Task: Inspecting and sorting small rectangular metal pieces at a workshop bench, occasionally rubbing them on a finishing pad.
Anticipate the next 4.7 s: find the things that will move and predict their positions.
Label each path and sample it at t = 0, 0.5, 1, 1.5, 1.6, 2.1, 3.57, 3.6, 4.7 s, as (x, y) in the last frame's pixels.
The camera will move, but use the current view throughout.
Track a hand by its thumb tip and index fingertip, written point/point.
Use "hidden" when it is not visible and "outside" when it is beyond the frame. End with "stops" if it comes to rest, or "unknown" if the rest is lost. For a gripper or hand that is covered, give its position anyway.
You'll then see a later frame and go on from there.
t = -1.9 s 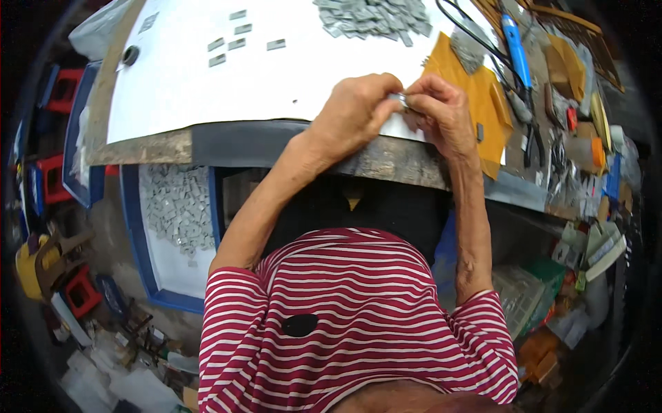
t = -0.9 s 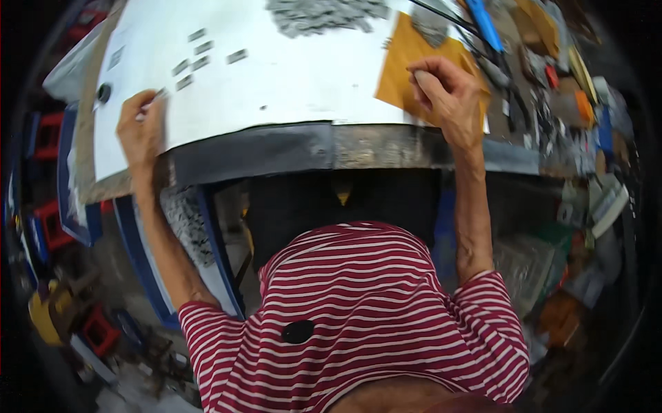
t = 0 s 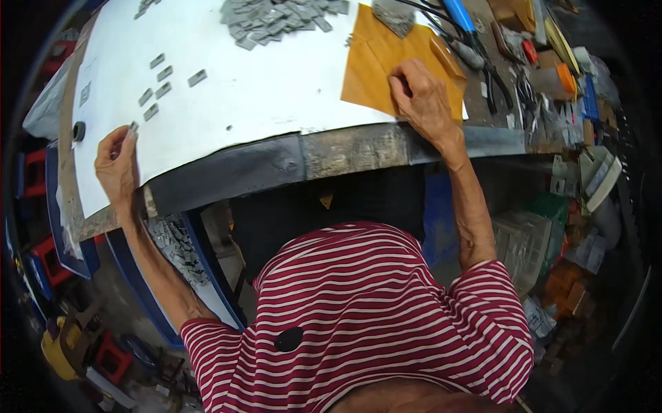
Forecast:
small gray rectangular piece: hidden hidden hidden hidden hidden hidden (307, 33) (314, 41) (342, 80)
left hand: (133, 134)/(128, 127) (133, 135)/(125, 126) (126, 138)/(117, 126) (337, 77)/(341, 66) (356, 79)/(354, 74) (354, 74)/(346, 75) (300, 33)/(301, 28) (307, 42)/(309, 38) (334, 75)/(330, 76)
right hand: (396, 78)/(401, 75) (400, 71)/(395, 76) (405, 69)/(393, 68) (376, 73)/(369, 83) (370, 79)/(368, 91) (366, 77)/(365, 87) (371, 72)/(368, 78) (371, 71)/(369, 76) (356, 81)/(354, 86)

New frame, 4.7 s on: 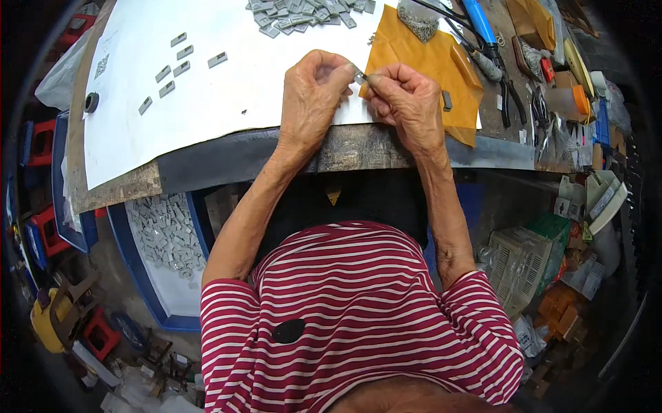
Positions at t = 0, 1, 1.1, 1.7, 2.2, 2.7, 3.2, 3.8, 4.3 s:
small gray rectangular piece: (359, 75) (358, 82) (358, 84) (363, 86) (333, 88) (151, 57) (166, 54) stops
left hand: (352, 69)/(347, 71) (351, 74)/(349, 76) (350, 76)/(348, 77) (354, 86)/(358, 74) (327, 94)/(326, 77) (161, 59)/(160, 57) (166, 57)/(166, 55) (154, 62)/(154, 52) (188, 46)/(191, 33)
right hand: (373, 77)/(371, 82) (368, 80)/(363, 81) (368, 81)/(364, 82) (370, 82)/(368, 84) (354, 74)/(340, 76) (372, 83)/(358, 80) (406, 108)/(395, 102) (468, 100)/(459, 96) (455, 96)/(454, 94)

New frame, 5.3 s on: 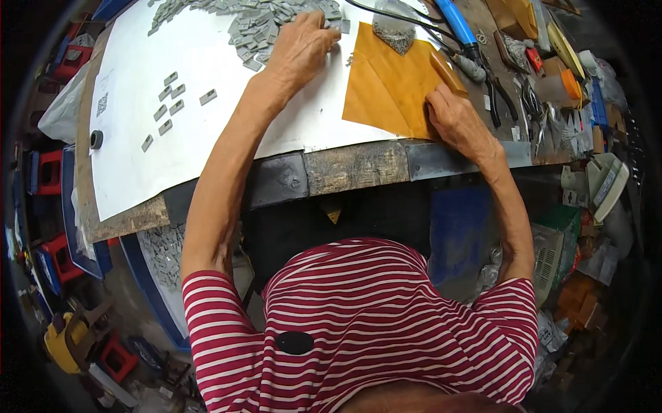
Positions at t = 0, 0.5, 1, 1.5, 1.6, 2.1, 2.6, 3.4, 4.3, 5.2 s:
small gray rectangular piece: hidden hidden (342, 82) (341, 96) (341, 97) (332, 102) (333, 96) (345, 97) (345, 104) (350, 113)
left hand: (318, 43)/(335, 32) (324, 44)/(331, 37) (346, 84)/(346, 68) (331, 92)/(332, 84) (330, 92)/(334, 84) (329, 89)/(338, 79) (339, 102)/(342, 81) (336, 102)/(344, 92) (333, 99)/(342, 104) (344, 104)/(345, 115)
right hand: (438, 107)/(436, 104) (441, 96)/(442, 95) (410, 86)/(402, 83) (364, 93)/(357, 89) (362, 93)/(355, 89) (351, 105)/(346, 102) (362, 100)/(356, 94) (362, 105)/(356, 98) (360, 107)/(356, 100) (357, 116)/(356, 110)

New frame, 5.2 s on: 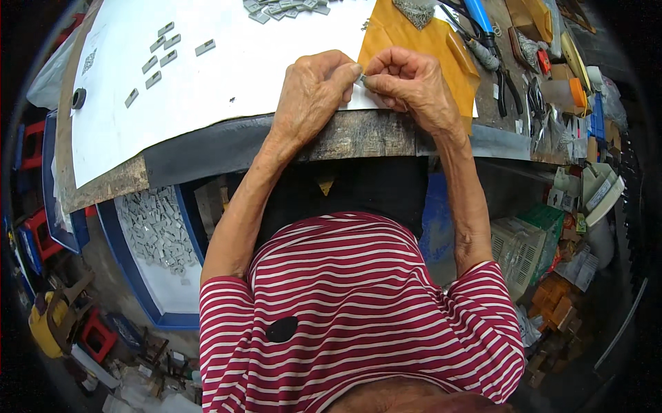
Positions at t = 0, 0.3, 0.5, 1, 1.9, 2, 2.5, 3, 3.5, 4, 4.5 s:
small gray rectangular piece: (361, 77) (358, 77) (357, 76) (359, 71) (222, 20) (209, 19) hidden hidden hidden hidden hidden
left hand: (357, 67)/(355, 79) (354, 61)/(354, 79) (352, 61)/(356, 77) (352, 74)/(353, 62) (219, 27)/(214, 21) (206, 23)/(200, 20) (209, 21)/(211, 14) (246, 10)/outside (240, 15)/(252, 4) (244, 24)/(243, 15) (276, 30)/(272, 17)
right hand: (370, 81)/(368, 75) (367, 78)/(364, 72) (366, 75)/(366, 69) (369, 69)/(367, 66) (381, 66)/(368, 65) (389, 75)/(376, 72) (422, 106)/(411, 99) (443, 116)/(434, 109) (464, 91)/(459, 87) (444, 84)/(447, 80) (445, 85)/(446, 79)

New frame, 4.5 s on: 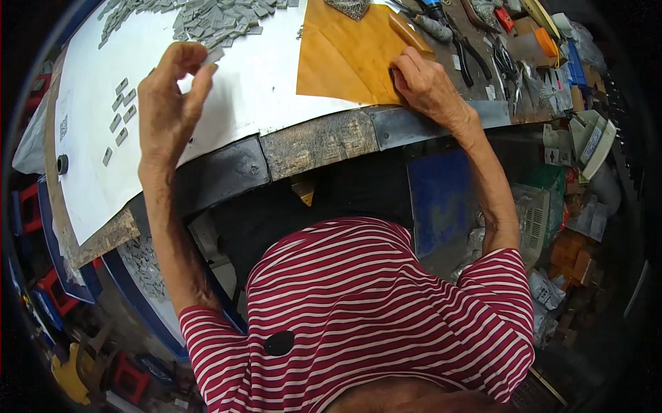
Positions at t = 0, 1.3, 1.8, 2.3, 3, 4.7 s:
small gray rectangular piece: (212, 58) (283, 90) (288, 96) (288, 97) (285, 92) (166, 104)
left hand: (211, 67)/(205, 56) (287, 94)/(286, 81) (291, 98)/(292, 86) (290, 99)/(292, 85) (287, 96)/(285, 83) (164, 110)/(160, 106)
right hand: (399, 70)/(398, 64) (312, 80)/(308, 76) (310, 91)/(311, 84) (308, 92)/(309, 89) (309, 80)/(305, 80) (325, 82)/(313, 84)

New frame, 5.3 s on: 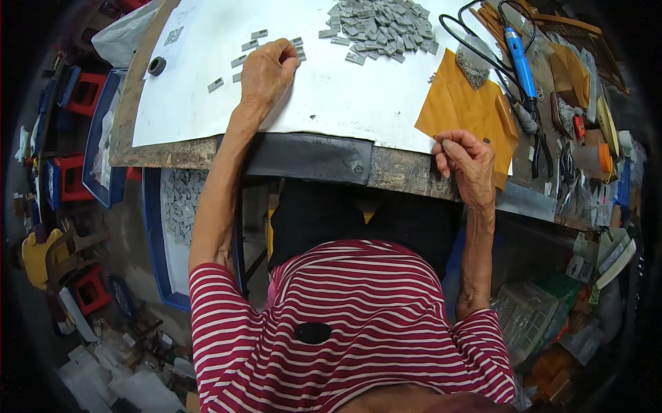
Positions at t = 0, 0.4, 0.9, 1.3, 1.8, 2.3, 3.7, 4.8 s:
small gray rectangular piece: (327, 34) (327, 34) (333, 34) (337, 34) (399, 79) (415, 104) (424, 124) (418, 122)
left hand: (295, 61)/(291, 58) (320, 35)/(319, 26) (322, 35)/(320, 30) (333, 38)/(334, 30) (396, 89)/(398, 73) (411, 108)/(418, 96) (419, 125)/(421, 111) (416, 129)/(418, 112)
right hand: (448, 141)/(439, 138) (450, 147)/(439, 143) (476, 160)/(468, 152) (497, 143)/(495, 138) (490, 144)/(491, 138) (490, 145)/(491, 140) (487, 128)/(482, 134) (433, 124)/(431, 124)

